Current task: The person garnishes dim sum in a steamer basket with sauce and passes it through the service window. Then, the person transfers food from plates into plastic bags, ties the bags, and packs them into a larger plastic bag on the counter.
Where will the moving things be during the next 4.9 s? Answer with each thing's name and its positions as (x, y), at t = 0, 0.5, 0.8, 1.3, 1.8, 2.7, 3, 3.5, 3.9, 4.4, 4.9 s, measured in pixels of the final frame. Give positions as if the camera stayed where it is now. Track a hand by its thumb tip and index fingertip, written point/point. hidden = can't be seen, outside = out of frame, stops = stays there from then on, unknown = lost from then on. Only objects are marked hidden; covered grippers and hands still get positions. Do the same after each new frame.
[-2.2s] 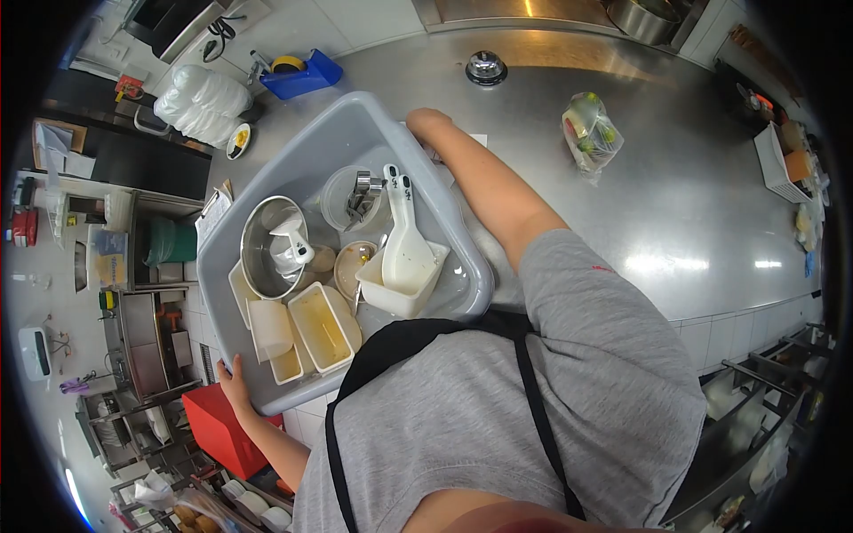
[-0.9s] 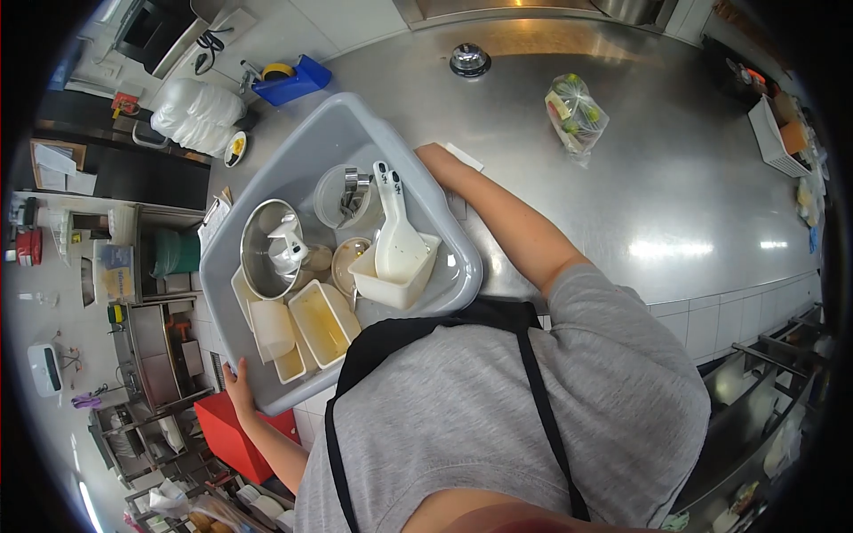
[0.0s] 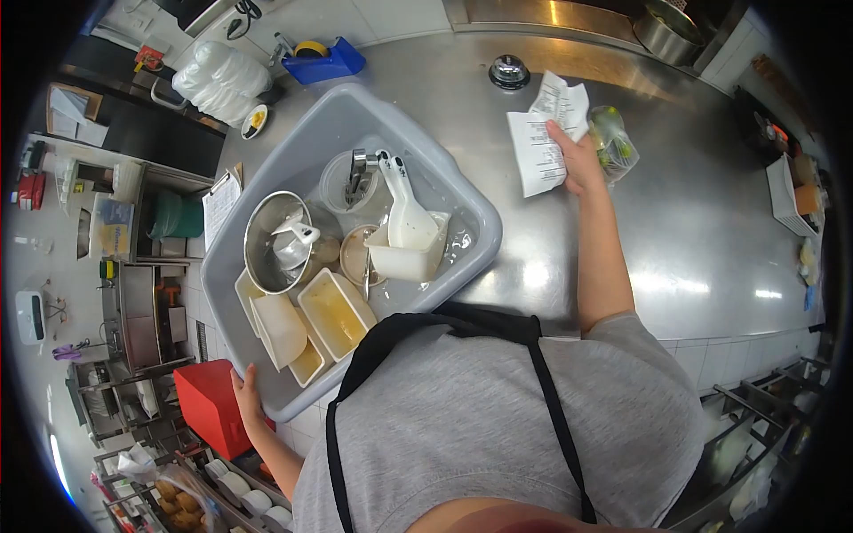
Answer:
gray plastic dish tub: (344, 249) (322, 234) stops
white paper receipts: (548, 133) (613, 177) (558, 274) (522, 464) (456, 497) (409, 522) (378, 507) outside outside outside outside
left hand: (249, 365)/(245, 361) (269, 306)/(211, 279) (520, 356)/(536, 329) (511, 512)/(511, 507) (468, 519)/(464, 521) outside (369, 518)/(380, 517) outside outside outside outside
right hand: (548, 125)/(547, 114) (628, 174)/(613, 165) (586, 326)/(583, 290) (488, 508)/(505, 514) outside outside (353, 522)/(357, 523) outside outside outside outside

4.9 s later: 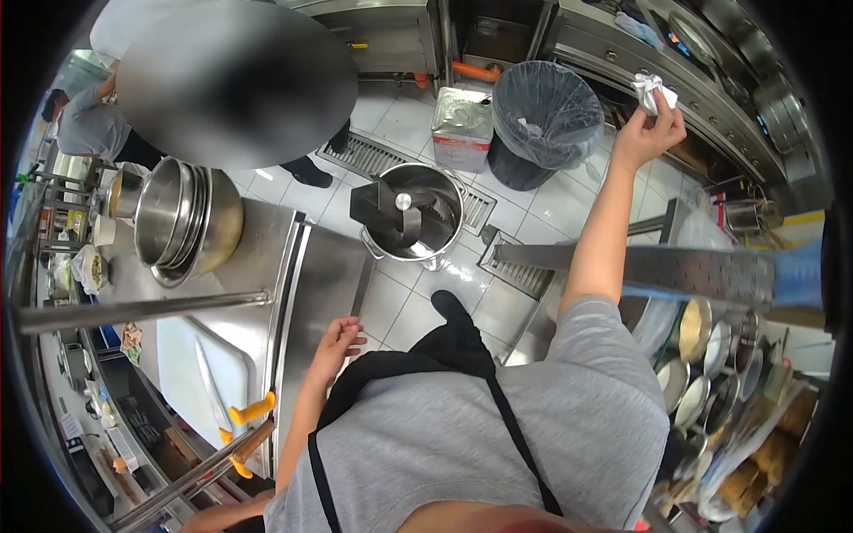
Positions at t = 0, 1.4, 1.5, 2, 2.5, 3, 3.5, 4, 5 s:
left hand: (354, 327)/(357, 321) (365, 504)/(367, 500) (344, 510)/(346, 506) outside outside (311, 532)/(319, 530) (350, 525)/(354, 521) outside outside
right hand: (646, 110)/(654, 91) (329, 502)/(328, 501) (313, 515)/(313, 513) (265, 494)/(265, 491) (251, 475)/(252, 471) outside outside outside outside

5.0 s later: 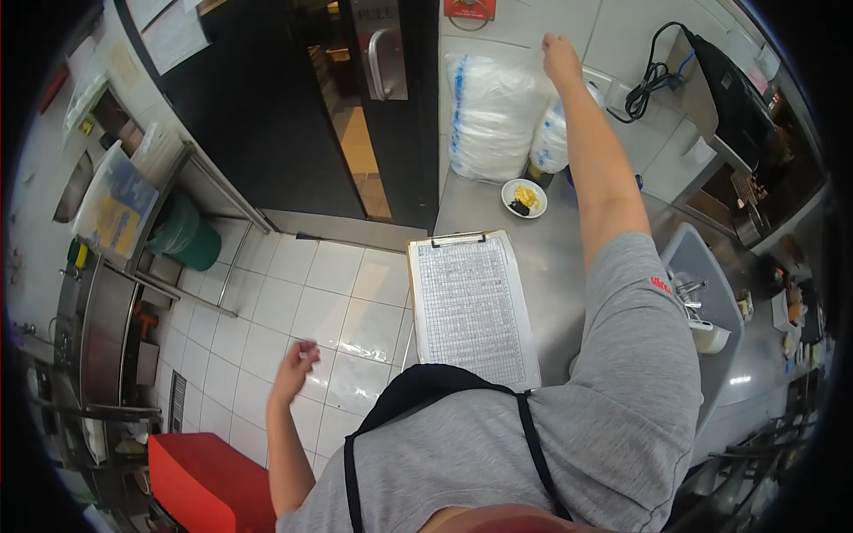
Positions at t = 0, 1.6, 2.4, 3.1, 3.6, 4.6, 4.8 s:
clear plastic bag with blue print: hidden (503, 22) (696, 530) outside (706, 521) (775, 445) (790, 419)
clear plastic bag with blue print: hidden (291, 254) (719, 462) (707, 513) (742, 479) (778, 433) (788, 415)
left hand: (315, 353)/(315, 346) (260, 112)/(276, 86) (717, 512)/(720, 505) (707, 527)/(716, 518) (721, 506)/(719, 507) (781, 432)/(784, 429) (794, 403)/(796, 400)

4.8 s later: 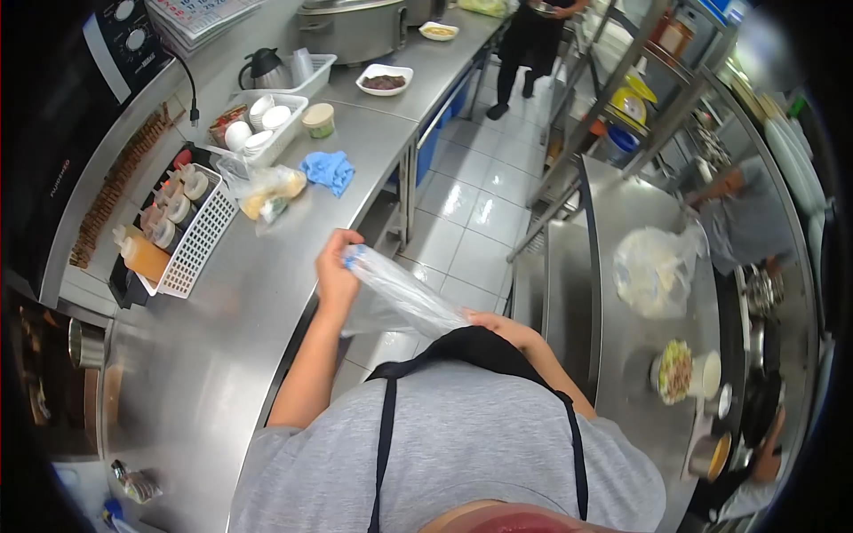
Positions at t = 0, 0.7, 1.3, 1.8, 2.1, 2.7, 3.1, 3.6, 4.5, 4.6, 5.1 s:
clear plastic bag with blue print: (404, 293) (350, 142) (372, 115) (370, 120) (379, 113) (370, 82) (362, 86) (364, 88) (353, 90) (353, 88) (359, 79)
clear plastic bag with blue print: (373, 316) (337, 167) (358, 150) (375, 139) (374, 128) (381, 102) (377, 97) (374, 104) (369, 117) (368, 118) (344, 73)
shallow white square plate: (384, 80) (384, 80) (374, 71) (368, 83) (389, 88) (371, 63) (362, 51) (365, 58) (374, 57) (379, 61) (399, 57)
left hand: (361, 257)/(357, 245) (298, 146)/(306, 140) (346, 118)/(344, 111) (360, 95)/(344, 99) (369, 80)/(353, 75) (365, 70)/(364, 73) (357, 67)/(352, 71) (359, 73)/(355, 77) (346, 81)/(346, 84) (345, 83)/(346, 86) (278, 36)/(271, 42)
right hand: (462, 336)/(447, 325) (394, 108)/(392, 116) (400, 73)/(395, 73) (390, 65)/(386, 68) (383, 72)/(378, 73) (352, 50)/(348, 52) (350, 40)/(344, 41) (367, 43)/(353, 41) (386, 39)/(376, 34) (397, 48)/(389, 49) (413, 57)/(414, 48)

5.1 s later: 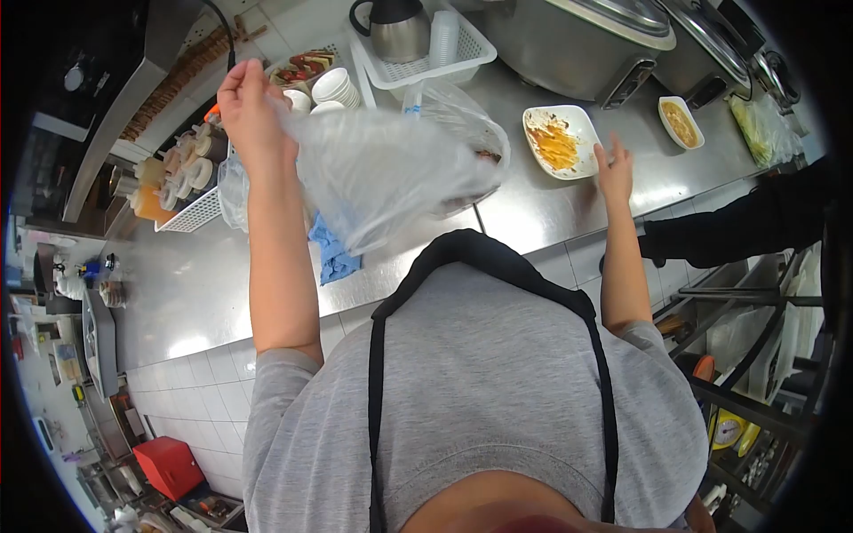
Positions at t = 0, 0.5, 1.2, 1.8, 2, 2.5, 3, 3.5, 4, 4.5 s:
clear plastic bag with blue print: (373, 173) (427, 144) (519, 121) (353, 64) (386, 79) (441, 115) (409, 153) (377, 173) (351, 181) (375, 182)
deep white square bowl: (681, 123) (681, 123) (681, 123) (681, 124) (679, 124) (680, 133) (528, 104) (385, 148) (315, 123) (503, 113)
left hand: (254, 63)/(251, 65) (413, 59)/(325, 4) (399, 43)/(443, 31) outside (325, 16)/(353, 8) (377, 59)/(398, 53) (364, 109)/(384, 88) (369, 108)/(362, 83) (281, 158)/(279, 125) (304, 179)/(309, 140)
right hand: (601, 149)/(616, 135) (450, 136)/(452, 125) (563, 123)/(573, 114) (685, 139)/(679, 142) (684, 144)/(679, 142) (705, 165)/(696, 162) (585, 104)/(570, 102) (421, 113)/(407, 115) (354, 95)/(324, 93) (553, 120)/(553, 113)

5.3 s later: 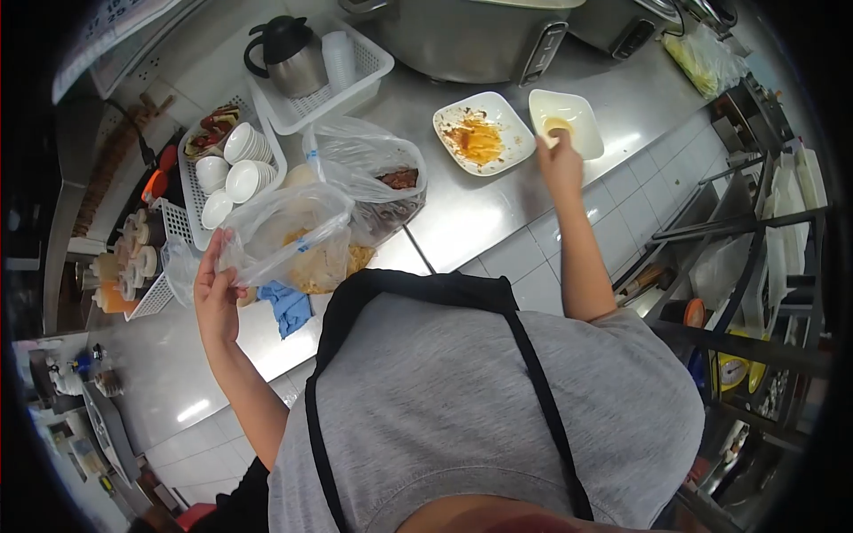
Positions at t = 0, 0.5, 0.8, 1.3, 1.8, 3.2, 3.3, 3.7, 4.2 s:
clear plastic bag with blue print: (373, 173) (373, 173) (373, 173) (373, 173) (366, 231) (178, 518) (186, 531) outside outside
clear plastic bag with blue print: (296, 240) (297, 239) (297, 242) (291, 248) (335, 247) (190, 521) outside outside outside
shallow white square plate: (484, 133) (532, 124) (576, 121) (562, 122) (562, 122) (226, 317) (203, 356) (161, 402) (165, 486)
deep white square bowl: (566, 124) (557, 127) (557, 127) (557, 127) (557, 127) (231, 327) (209, 365) (165, 407) (169, 484)
left hand: (233, 272)/(222, 230) (237, 272)/(224, 235) (231, 269)/(220, 233) (261, 263)/(223, 228) (338, 220)/(336, 207) (166, 531)/(162, 528) outside outside outside
right hand: (539, 143)/(554, 137) (580, 141)/(589, 129) (611, 146)/(619, 144) (392, 207)/(385, 126) (371, 205)/(344, 178) (242, 307)/(244, 295) (209, 344)/(213, 334) (156, 387)/(160, 384) (157, 470)/(161, 470)

